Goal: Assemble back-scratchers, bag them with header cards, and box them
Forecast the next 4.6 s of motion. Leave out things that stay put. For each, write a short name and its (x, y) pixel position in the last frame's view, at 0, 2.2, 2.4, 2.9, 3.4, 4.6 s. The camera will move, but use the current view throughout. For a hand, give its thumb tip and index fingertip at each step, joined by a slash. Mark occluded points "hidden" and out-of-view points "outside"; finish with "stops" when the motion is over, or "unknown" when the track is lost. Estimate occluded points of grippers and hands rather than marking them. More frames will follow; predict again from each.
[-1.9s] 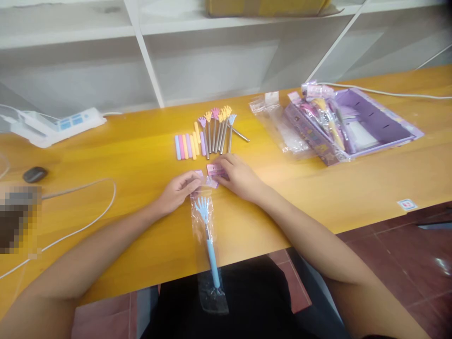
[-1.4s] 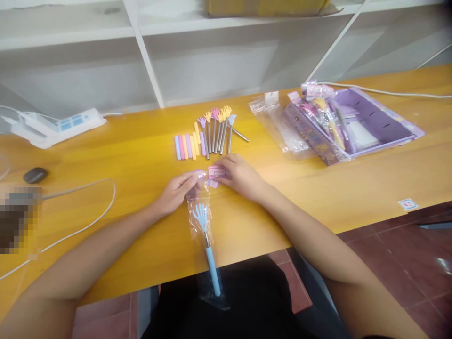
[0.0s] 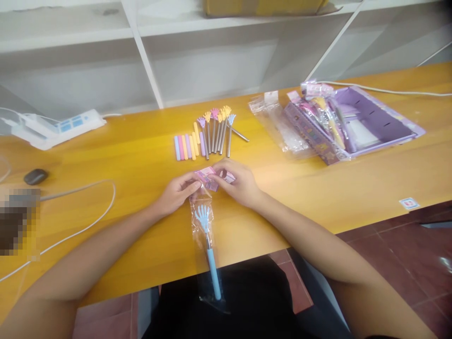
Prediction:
pink header card: (206, 174) (202, 188) (202, 188) (201, 192) (205, 191) (205, 186)
left hand: (201, 182)/(204, 185) (196, 176)/(202, 179) (195, 175)/(202, 179) (195, 175)/(203, 182) (201, 181)/(208, 183) (207, 192)/(208, 191)
right hand: (210, 176)/(210, 174) (207, 188)/(202, 183) (207, 187)/(203, 183) (209, 185)/(205, 185) (209, 180)/(206, 173) (211, 186)/(209, 188)

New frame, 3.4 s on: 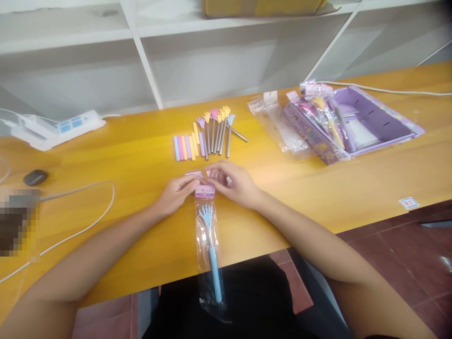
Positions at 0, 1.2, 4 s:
left hand: (200, 181)/(208, 184) (207, 193)/(208, 191) (192, 177)/(203, 188)
right hand: (209, 181)/(205, 173) (211, 186)/(208, 189) unknown

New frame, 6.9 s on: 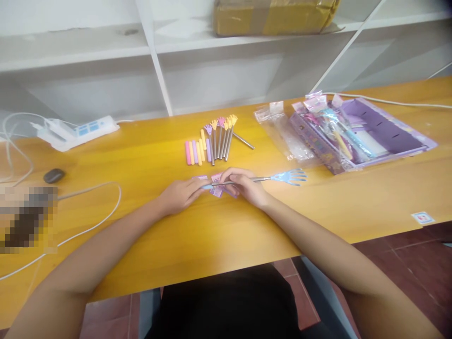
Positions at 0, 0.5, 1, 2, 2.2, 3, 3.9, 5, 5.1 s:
telescopic rod with blue claw: (260, 180) (259, 180) (260, 185) (249, 168) (247, 169) (240, 173) (232, 178) (225, 184) (225, 184)
right hand: (228, 177)/(221, 184) (228, 177)/(220, 186) (226, 180)/(220, 192) (272, 143)/(257, 161) (269, 145)/(254, 163) (257, 155)/(243, 171) (245, 164)/(233, 178) (235, 172)/(225, 186) (234, 172)/(224, 185)

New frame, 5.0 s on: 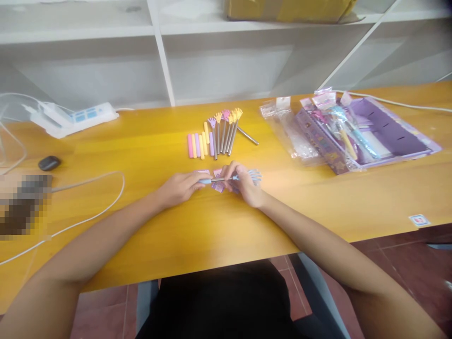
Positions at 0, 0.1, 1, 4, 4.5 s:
telescopic rod with blue claw: (230, 178) (230, 178) (231, 170) (344, 188) (330, 168)
left hand: (202, 185)/(209, 178) (202, 185)/(209, 178) (202, 182)/(207, 175) (203, 189)/(192, 194) (196, 176)/(183, 185)
right hand: (240, 166)/(228, 180) (239, 166)/(228, 180) (240, 156)/(229, 170) unknown

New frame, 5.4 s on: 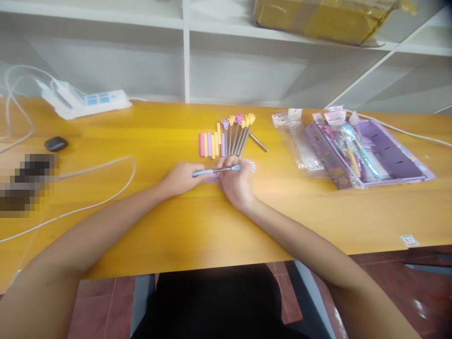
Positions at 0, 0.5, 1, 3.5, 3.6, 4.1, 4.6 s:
light blue handle sleeve: (203, 173) (208, 181) (211, 183) (213, 188) (213, 189) (213, 188) (212, 185)
telescopic rod with blue claw: (227, 169) (239, 176) (241, 177) (356, 204) (354, 205) (353, 203) (306, 170)
left hand: (214, 176)/(197, 181) (214, 184)/(214, 182) (216, 188)/(211, 186) (217, 190)/(217, 189) (217, 190)/(218, 188) (217, 189)/(222, 185) (217, 185)/(221, 184)
right hand: (244, 149)/(233, 167) (238, 156)/(233, 177) (239, 157)/(240, 180) unknown

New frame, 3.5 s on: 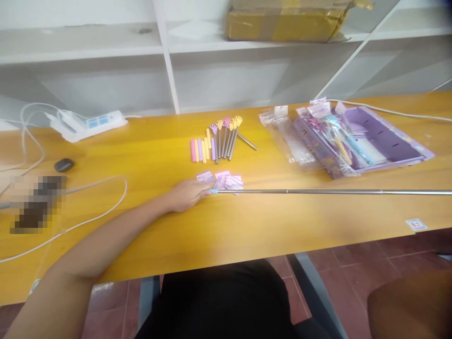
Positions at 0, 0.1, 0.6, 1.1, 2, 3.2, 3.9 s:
telescopic rod with blue claw: (339, 192) (337, 193) (335, 192) (280, 165) (237, 178) (230, 182) (230, 179)

